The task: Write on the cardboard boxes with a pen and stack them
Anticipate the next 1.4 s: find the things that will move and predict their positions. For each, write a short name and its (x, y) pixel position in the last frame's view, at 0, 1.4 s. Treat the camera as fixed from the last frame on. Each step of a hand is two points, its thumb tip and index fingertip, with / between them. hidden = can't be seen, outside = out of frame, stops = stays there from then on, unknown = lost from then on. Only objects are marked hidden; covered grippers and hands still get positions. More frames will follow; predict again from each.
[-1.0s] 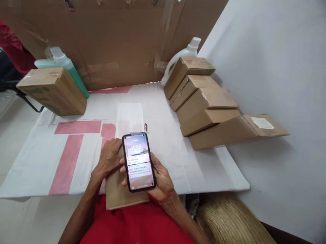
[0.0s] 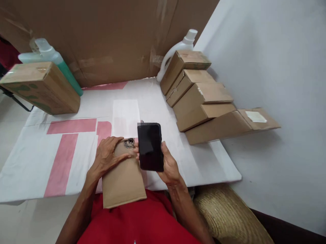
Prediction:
plain cardboard box with black corner mark: (123, 176) (123, 168)
left hand: (129, 152)/(124, 140) (98, 158)/(107, 149)
right hand: (162, 139)/(141, 141) (138, 200)/(132, 156)

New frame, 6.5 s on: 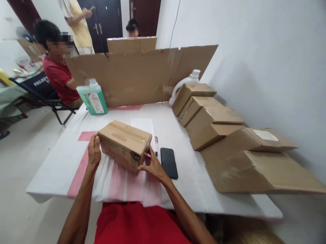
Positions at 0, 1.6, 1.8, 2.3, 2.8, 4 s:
pen: (156, 146) (156, 146) (156, 146) (157, 145) (181, 139) (156, 144)
cardboard box with green coconut print: (125, 144) (144, 170) (144, 171) (146, 170) (148, 168) (145, 170)
left hand: (96, 136)/(101, 134) (122, 144)/(121, 139) (129, 142)/(128, 142) (133, 146)/(129, 139) (139, 151)/(135, 139) (136, 149)/(130, 141)
right hand: (136, 167)/(148, 141) (151, 138)/(143, 143) (162, 138)/(156, 140) (156, 152)/(157, 154) (163, 135)/(164, 137) (157, 150)/(158, 153)

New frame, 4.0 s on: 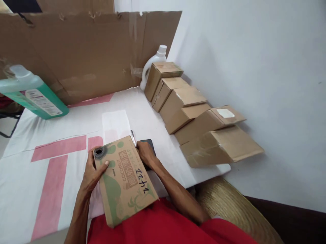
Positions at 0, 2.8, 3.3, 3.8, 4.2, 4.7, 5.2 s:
black smartphone: (149, 147) (101, 171) (101, 172) (114, 162) (155, 145) (156, 153) (154, 149)
cardboard box with green coconut print: (125, 179) hidden hidden (118, 201) (123, 183) (126, 181) (99, 186)
right hand: (135, 147)/(136, 149) (110, 157)/(94, 170) (110, 158)/(93, 171) (126, 142)/(103, 156) (158, 136)/(157, 141) (160, 151)/(161, 149) (133, 177)/(129, 154)

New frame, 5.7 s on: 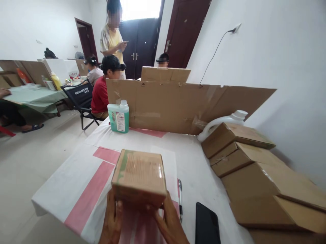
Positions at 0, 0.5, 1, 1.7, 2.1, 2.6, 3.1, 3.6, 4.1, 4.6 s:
plain cardboard box with black corner mark: (288, 237) (288, 237) (288, 237) (288, 237) outside (145, 174) (151, 169) (157, 175) (164, 167) (152, 210)
cardboard box with green coconut print: (140, 178) (108, 126) (113, 124) stops
left hand: (115, 201)/(112, 187) (102, 131)/(99, 130) (108, 134)/(99, 131) outside outside (129, 190)/(129, 170) (140, 179)/(139, 172) (147, 184)/(147, 167) (150, 166)/(148, 160) (147, 175)/(134, 186)
right hand: (150, 203)/(153, 182) (117, 140)/(124, 130) (121, 146)/(125, 139) unknown

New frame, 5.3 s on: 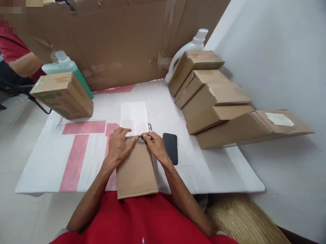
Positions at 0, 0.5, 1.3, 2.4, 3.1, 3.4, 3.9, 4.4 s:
black smartphone: (171, 148) (171, 148) (171, 148) (169, 147) (163, 143) (142, 148) (145, 149) (145, 148)
pen: (150, 129) (151, 133) (163, 133) (153, 135) stops
plain cardboard box with black corner mark: (135, 168) (136, 170) (134, 168) (134, 170) (135, 171) (132, 178) stops
left hand: (136, 137)/(132, 132) (141, 137)/(137, 139) (141, 149)/(136, 137) (140, 149)/(136, 136) (139, 148)/(135, 136) (132, 146)/(132, 146) stops
right hand: (144, 135)/(141, 136) (153, 143)/(155, 142) (143, 136)/(144, 137) (166, 148)/(177, 148) (167, 135)/(152, 137) (150, 138)/(133, 146) (152, 140)/(136, 143) (154, 140)/(136, 142)

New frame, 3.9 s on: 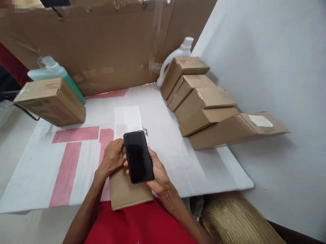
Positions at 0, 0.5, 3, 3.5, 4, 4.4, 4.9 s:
black smartphone: (139, 157) (139, 156) (163, 149) stops
plain cardboard box with black corner mark: (126, 186) (127, 187) (65, 152) (44, 127) (74, 131) stops
cardboard box with white label: (237, 131) (237, 131) (237, 131) (237, 131) (237, 131) (247, 130) (138, 131)
left hand: (126, 152)/(126, 151) (127, 153)/(125, 152) (36, 174)/(57, 157) (18, 135)/(37, 132) (122, 149)/(112, 136) (234, 149)/(209, 128) (133, 151)/(127, 135)
right hand: (146, 146)/(130, 151) (148, 147)/(130, 150) (81, 159)/(87, 144) (45, 134)/(57, 128) (178, 148)/(173, 142) (281, 148)/(247, 135) (155, 157)/(158, 140)

